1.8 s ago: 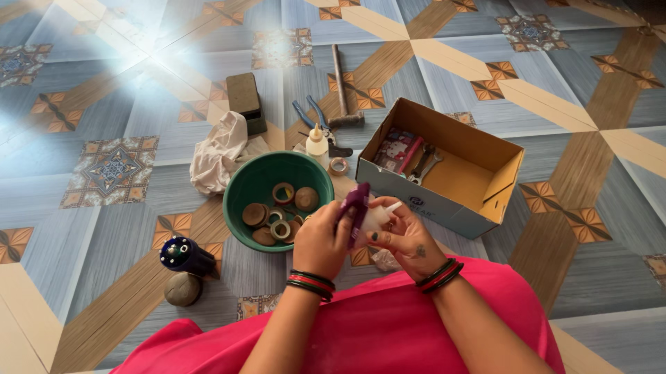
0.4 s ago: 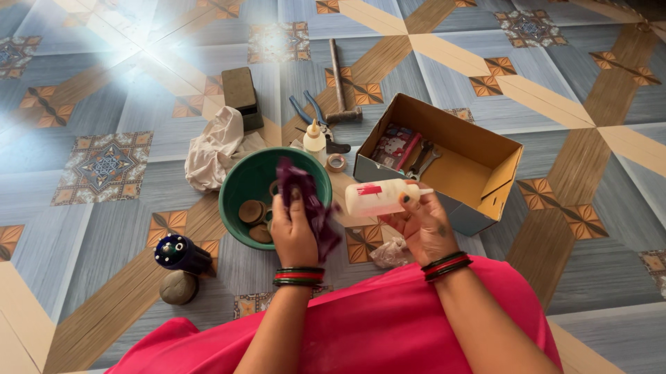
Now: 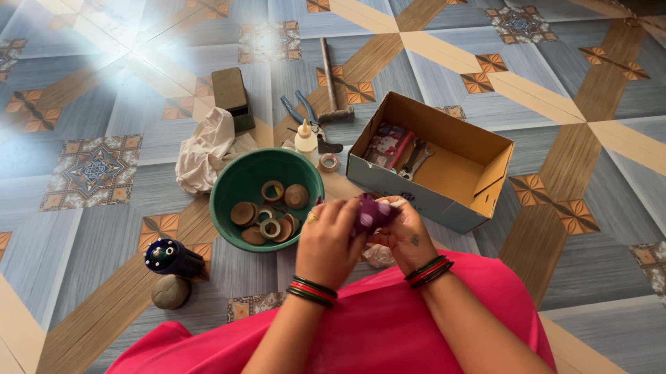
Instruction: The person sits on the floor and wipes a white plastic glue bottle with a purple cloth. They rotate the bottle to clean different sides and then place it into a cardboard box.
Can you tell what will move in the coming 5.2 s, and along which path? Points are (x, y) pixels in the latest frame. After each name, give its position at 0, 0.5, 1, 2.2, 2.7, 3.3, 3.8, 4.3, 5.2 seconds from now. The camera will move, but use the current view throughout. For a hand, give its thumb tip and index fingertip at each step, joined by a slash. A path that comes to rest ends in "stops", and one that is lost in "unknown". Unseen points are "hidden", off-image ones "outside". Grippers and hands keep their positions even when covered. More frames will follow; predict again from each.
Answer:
white plastic glue bottle with red label: (381, 212) (365, 211) (360, 216) (379, 211) (368, 211) (356, 228) (363, 209) (357, 221) (344, 220)
purple patterned cloth: (369, 214) (345, 202) (330, 205) (362, 210) (312, 225) (331, 240) (328, 207) (333, 247) (314, 247)
left hand: (361, 233)/(357, 198) (339, 216)/(336, 191) (328, 212)/(325, 196) (351, 232)/(348, 202) (288, 198)/(290, 197) (323, 213)/(326, 228) (322, 205)/(322, 182) (316, 205)/(327, 203) (306, 199)/(311, 218)
right hand: (384, 207)/(378, 203) (376, 214)/(377, 206) (372, 215)/(375, 204) (372, 214)/(376, 204) (396, 200)/(391, 195) (369, 222)/(371, 205) (391, 197)/(382, 198) (379, 207)/(378, 206) (370, 225)/(366, 198)

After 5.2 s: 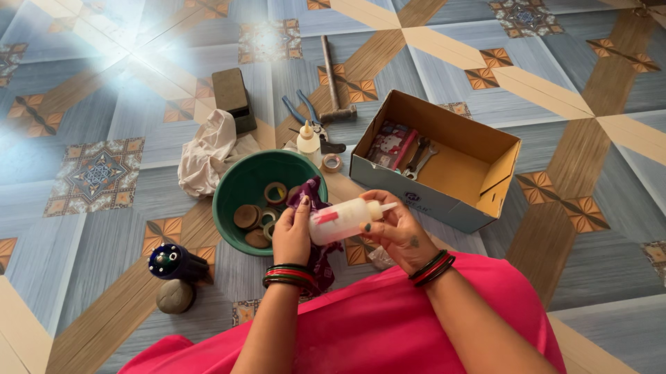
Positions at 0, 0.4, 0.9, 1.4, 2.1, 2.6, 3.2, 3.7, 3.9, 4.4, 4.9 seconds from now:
white plastic glue bottle with red label: (343, 220) (355, 211) (359, 215) (340, 219) (361, 220) (339, 209) (339, 216) (335, 218) (353, 241) (360, 223) (359, 228)
purple patterned cloth: (315, 247) (304, 188) (327, 229) (339, 262) (340, 280) (361, 250) (365, 203) (360, 205) (368, 217) (426, 199) (389, 205)
left hand: (306, 199)/(311, 219) (304, 195)/(301, 178) (321, 205)/(319, 203) (314, 211)/(329, 206) (344, 218)/(346, 218) (346, 231)/(320, 205) (348, 239)/(334, 215) (346, 237)/(333, 211) (361, 254)/(349, 217) (367, 250)/(348, 213) (374, 252)/(360, 223)
right hand: (370, 224)/(366, 198) (385, 203)/(377, 195) (388, 203)/(374, 193) (362, 226)/(355, 193) (347, 245)/(347, 229) (374, 215)/(368, 212) (339, 250)/(329, 219) (343, 255)/(336, 233) (360, 225)/(363, 200) (435, 181)/(425, 178) (392, 197)/(384, 187)

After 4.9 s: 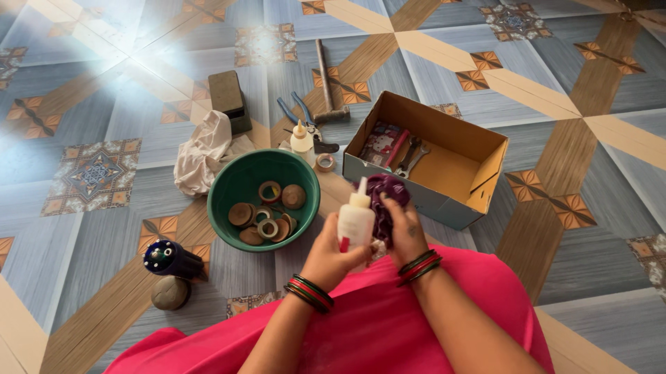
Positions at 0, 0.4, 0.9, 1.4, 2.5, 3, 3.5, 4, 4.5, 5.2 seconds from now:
white plastic glue bottle with red label: (355, 225) (335, 227) (346, 229) (331, 219) (329, 217) (341, 226) (343, 219) (338, 217) (312, 215) (368, 244)
purple patterned cloth: (385, 203) (354, 217) (371, 208) (348, 225) (350, 230) (365, 230) (369, 215) (363, 222) (343, 243) (387, 211)
left hand: (370, 249)/(355, 221) (329, 214)/(338, 207) (334, 217)/(346, 208) (327, 216)/(337, 206) (334, 228)/(308, 192) (347, 225)/(319, 193) (346, 227)/(332, 207) (344, 221)/(331, 208) (300, 209)/(314, 208) (375, 264)/(364, 215)
right hand: (387, 194)/(380, 185) (352, 233)/(352, 198) (374, 217)/(366, 200) (345, 242)/(348, 208) (351, 234)/(345, 213) (366, 225)/(354, 205) (371, 221)/(369, 199) (364, 225)/(362, 202) (343, 246)/(344, 220) (379, 206)/(380, 189)

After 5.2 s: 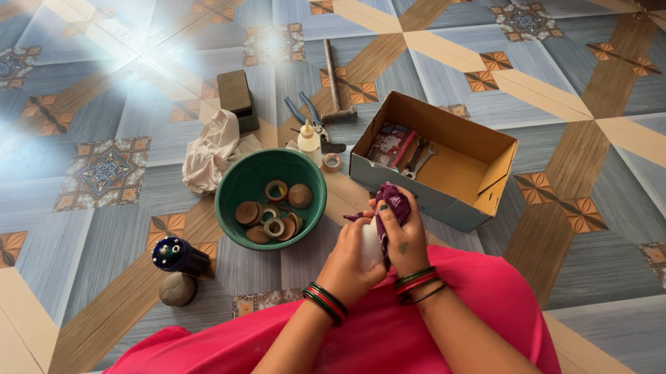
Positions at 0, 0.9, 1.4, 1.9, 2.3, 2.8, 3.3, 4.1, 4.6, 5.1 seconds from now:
white plastic glue bottle with red label: (370, 243) (346, 237) (366, 249) (339, 228) (337, 225) (302, 217) (364, 250) (334, 240) (363, 259) (364, 262)
purple patterned cloth: (390, 211) (358, 219) (373, 217) (363, 225) (367, 218) (343, 243) (380, 205) (395, 213) (375, 201) (367, 212)
left hand: (377, 264)/(367, 215) (362, 250)/(331, 206) (375, 260)/(356, 218) (354, 239)/(329, 215) (341, 218)/(337, 212) (276, 197)/(294, 196) (366, 232)/(356, 223) (324, 217)/(327, 215) (361, 235)/(367, 230) (373, 250)/(360, 223)
right hand: (382, 206)/(384, 188) (358, 224)/(356, 204) (367, 221)/(366, 210) (362, 221)/(352, 216) (370, 219)/(364, 200) (354, 231)/(355, 206) (380, 208)/(366, 209) (419, 196)/(399, 186) (376, 199)/(376, 196) (362, 217)/(363, 203)

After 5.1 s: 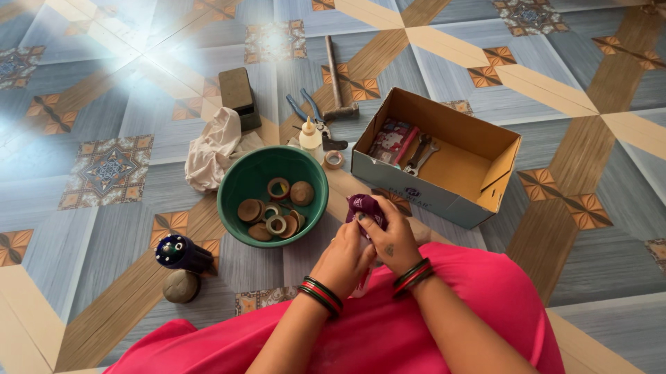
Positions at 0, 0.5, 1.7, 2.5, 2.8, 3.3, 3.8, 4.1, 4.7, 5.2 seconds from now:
white plastic glue bottle with red label: (362, 260) (353, 239) (359, 238) (340, 221) (344, 227) (352, 230) (357, 238) (347, 239) (342, 235) (342, 233)
purple patterned cloth: (364, 210) (394, 196) (372, 210) (388, 212) (367, 225) (373, 221) (378, 208) (379, 219) (362, 227) (352, 267)
left hand: (372, 248)/(358, 221) (366, 252)/(351, 224) (364, 254)/(354, 215) (342, 234)/(335, 201) (341, 233)/(346, 206) (344, 238)/(348, 208) (369, 251)/(356, 218) (355, 222)/(351, 210) (337, 213)/(340, 207) (326, 212)/(332, 212)
right hand: (359, 215)/(361, 201) (393, 190)/(393, 181) (362, 207)/(372, 211) (379, 203)/(378, 195) (358, 220)/(359, 208) (364, 214)/(368, 209) (372, 201)/(381, 195) (403, 189)/(376, 196) (357, 221)/(354, 217) (344, 236)/(340, 220)

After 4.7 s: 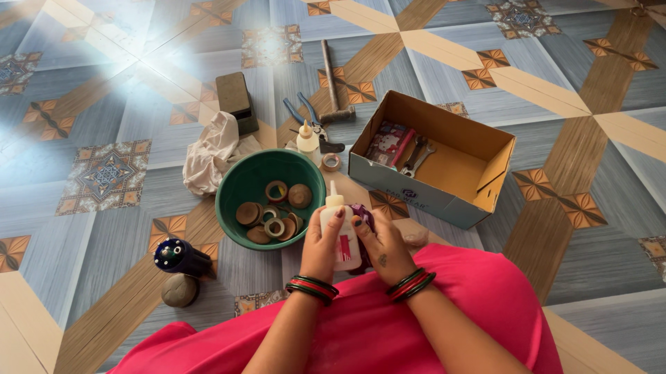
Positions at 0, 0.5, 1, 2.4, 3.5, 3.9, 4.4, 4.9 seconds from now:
white plastic glue bottle with red label: (341, 235) (342, 232) (369, 215) (357, 225) (353, 235) (354, 231) (370, 226) (369, 229)
purple patterned cloth: (361, 226) (352, 267) (351, 255) (311, 210) (317, 211) (324, 207) (330, 214) (338, 258)
left hand: (337, 213)/(340, 207) (325, 212)/(331, 212) (354, 235)/(344, 217) (306, 207)/(301, 188) (313, 204)/(309, 192) (320, 209)/(313, 190) (317, 223)/(331, 215) (361, 252)/(338, 236)
right hand: (357, 221)/(354, 217) (344, 236)/(339, 219) (379, 206)/(368, 205) (366, 220)/(356, 202) (368, 215)/(356, 204) (367, 217)/(352, 203) (387, 202)/(353, 213) (385, 209)/(362, 204)

